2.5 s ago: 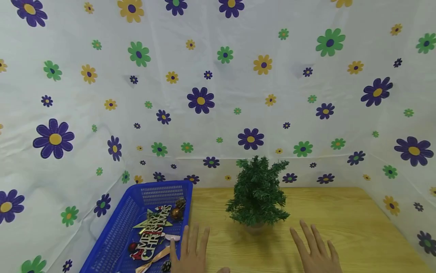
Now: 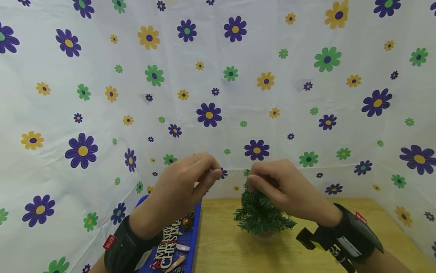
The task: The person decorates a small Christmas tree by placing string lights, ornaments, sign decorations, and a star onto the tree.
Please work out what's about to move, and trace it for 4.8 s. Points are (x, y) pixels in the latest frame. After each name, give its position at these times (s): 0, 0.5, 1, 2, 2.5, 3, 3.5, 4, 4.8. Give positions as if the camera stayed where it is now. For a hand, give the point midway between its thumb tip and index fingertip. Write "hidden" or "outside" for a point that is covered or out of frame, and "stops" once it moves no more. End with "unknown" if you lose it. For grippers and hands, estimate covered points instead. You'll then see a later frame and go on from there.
thin wire string lights with white battery box: (234, 170) (261, 198) (268, 194) (269, 197) (268, 199) (269, 198) (268, 197) stops
left hand: (213, 173) (221, 204) (215, 197) (233, 197) (235, 202) (227, 183) (222, 166) (245, 157) (239, 160)
right hand: (241, 181) (305, 191) (336, 191) (335, 212) (336, 212) (331, 195) (304, 166) (289, 161) (280, 162)

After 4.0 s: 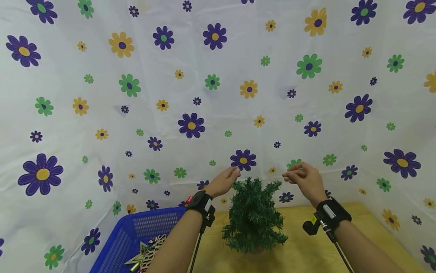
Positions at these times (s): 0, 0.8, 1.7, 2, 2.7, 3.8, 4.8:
thin wire string lights with white battery box: (256, 207) (256, 207) (254, 210) (254, 213) (247, 229) (255, 230) (257, 227)
left hand: (231, 167) (225, 171) (196, 210) (195, 223) (205, 240) (213, 228) (200, 210)
right hand: (277, 170) (268, 172) (289, 193) (292, 202) outside outside (307, 221)

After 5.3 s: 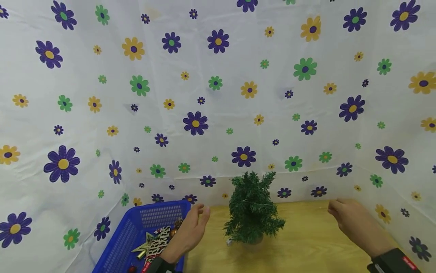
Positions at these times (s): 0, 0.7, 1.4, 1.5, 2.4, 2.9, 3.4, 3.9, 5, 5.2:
thin wire string lights with white battery box: (255, 212) (255, 210) (254, 208) (253, 207) (251, 204) (250, 206) (250, 208) (251, 212) (255, 210) (254, 210)
left hand: (201, 200) (201, 196) (216, 160) (223, 160) (226, 166) (211, 187) (214, 205) (230, 221) (227, 214) (217, 211)
right hand: (314, 207) (301, 185) (272, 166) (266, 164) (259, 163) (284, 180) (287, 197) (252, 227) (282, 219) (288, 208)

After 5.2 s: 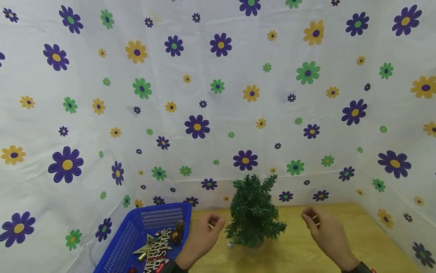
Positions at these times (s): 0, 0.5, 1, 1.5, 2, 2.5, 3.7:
left hand: (218, 214) (206, 212) (204, 212) (203, 212) (206, 213) (209, 212) (180, 228)
right hand: (289, 212) (285, 190) (270, 177) (262, 182) (263, 196) (267, 182) (281, 245)

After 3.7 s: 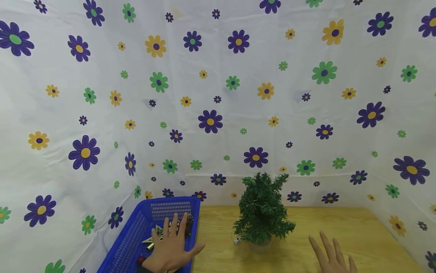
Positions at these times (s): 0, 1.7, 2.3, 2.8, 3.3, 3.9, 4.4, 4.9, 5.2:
gold ball ornament: hidden (200, 216) (245, 240) (249, 259) (257, 269) outside (247, 251) stops
left hand: (190, 222) (195, 208) (236, 228) (245, 246) (257, 261) (253, 258) (236, 234) stops

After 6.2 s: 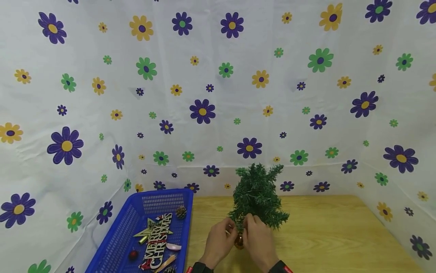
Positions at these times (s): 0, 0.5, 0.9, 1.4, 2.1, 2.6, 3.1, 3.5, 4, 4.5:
left hand: (229, 221) (230, 218) (229, 218) (231, 225) (213, 230) (175, 229) (160, 229) (173, 210) (180, 210) (176, 202)
right hand: (235, 221) (235, 219) (235, 219) (235, 223) (245, 230) (283, 235) (287, 243) (291, 242) (307, 248) (302, 246)

